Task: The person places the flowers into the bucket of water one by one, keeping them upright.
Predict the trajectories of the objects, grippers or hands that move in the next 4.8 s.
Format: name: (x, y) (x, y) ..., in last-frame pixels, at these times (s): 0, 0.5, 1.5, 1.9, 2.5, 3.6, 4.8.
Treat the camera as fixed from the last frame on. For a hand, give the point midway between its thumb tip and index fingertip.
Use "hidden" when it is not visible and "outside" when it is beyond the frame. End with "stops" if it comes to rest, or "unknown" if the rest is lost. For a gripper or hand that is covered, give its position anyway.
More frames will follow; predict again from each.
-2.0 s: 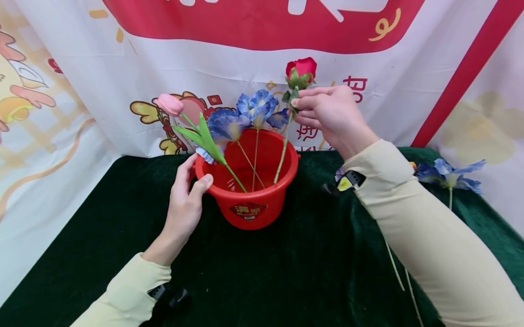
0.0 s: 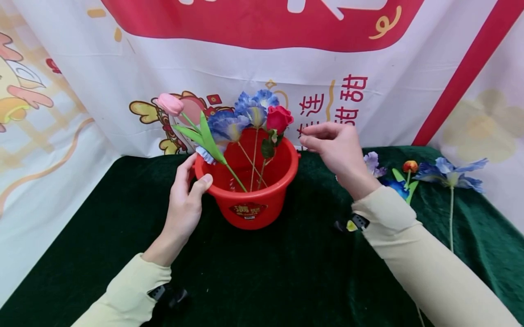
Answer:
purple iris: (373, 165) (373, 165) (373, 165) (373, 165) (362, 171) (357, 159) (360, 150)
right hand: (298, 133) (337, 168) (372, 178) (370, 186) (366, 192) (356, 184) (354, 176)

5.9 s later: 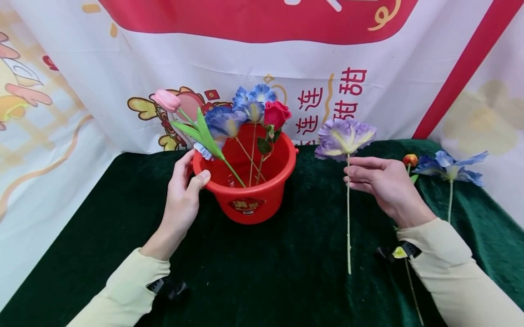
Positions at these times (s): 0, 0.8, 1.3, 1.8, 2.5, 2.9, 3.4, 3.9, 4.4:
purple iris: (346, 140) (314, 84) (317, 75) (305, 82) (294, 104) (295, 113) stops
right hand: (344, 163) (307, 106) (299, 102) (288, 115) (285, 130) (303, 142) (348, 158) (379, 169) (392, 181)

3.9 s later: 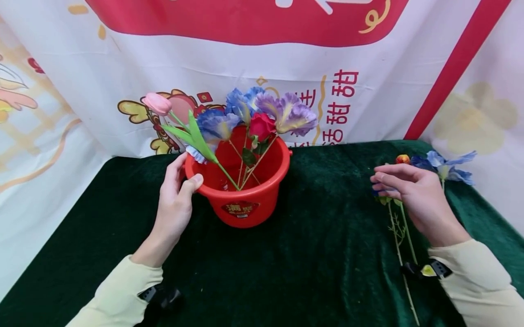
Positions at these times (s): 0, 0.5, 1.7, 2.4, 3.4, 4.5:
blue rose: (378, 191) (378, 191) (378, 191) (380, 185) (373, 159) (357, 127)
right hand: (372, 170) (385, 181) (387, 210) (384, 208) (367, 183) (353, 154)

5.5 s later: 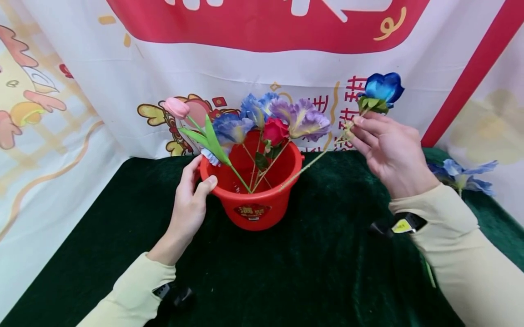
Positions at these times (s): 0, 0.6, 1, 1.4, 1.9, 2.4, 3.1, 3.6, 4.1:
blue rose: (383, 90) (370, 89) (359, 89) (340, 93) (320, 101) (302, 109) (314, 156) stops
right hand: (354, 111) (334, 116) (325, 117) (312, 118) (298, 128) (288, 143) (321, 144) (379, 152) (409, 169)

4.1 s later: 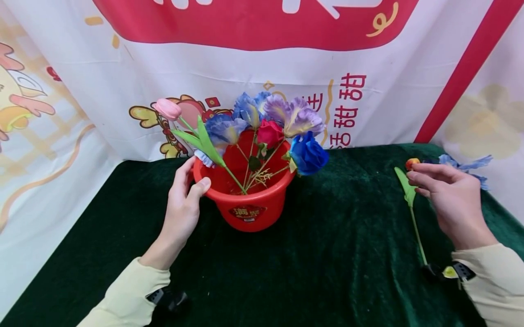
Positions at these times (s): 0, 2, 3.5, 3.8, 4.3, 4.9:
orange-yellow tulip: (409, 195) (409, 195) (404, 190) (403, 190) (394, 185) (389, 178)
right hand: (405, 167) (405, 202) (406, 199) (401, 198) (394, 185) (393, 182)

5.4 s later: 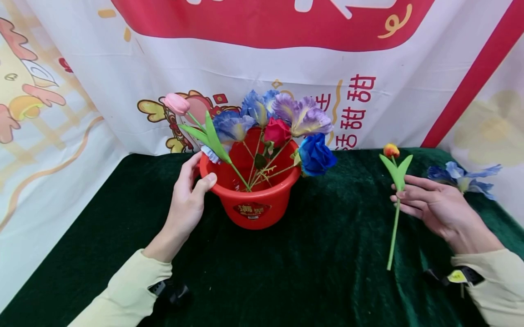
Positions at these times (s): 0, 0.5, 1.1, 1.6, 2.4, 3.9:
orange-yellow tulip: (399, 181) (396, 178) (387, 158) (380, 132) (354, 117) (308, 150)
right hand: (397, 182) (394, 179) (382, 155) (368, 127) (343, 118) (305, 150)

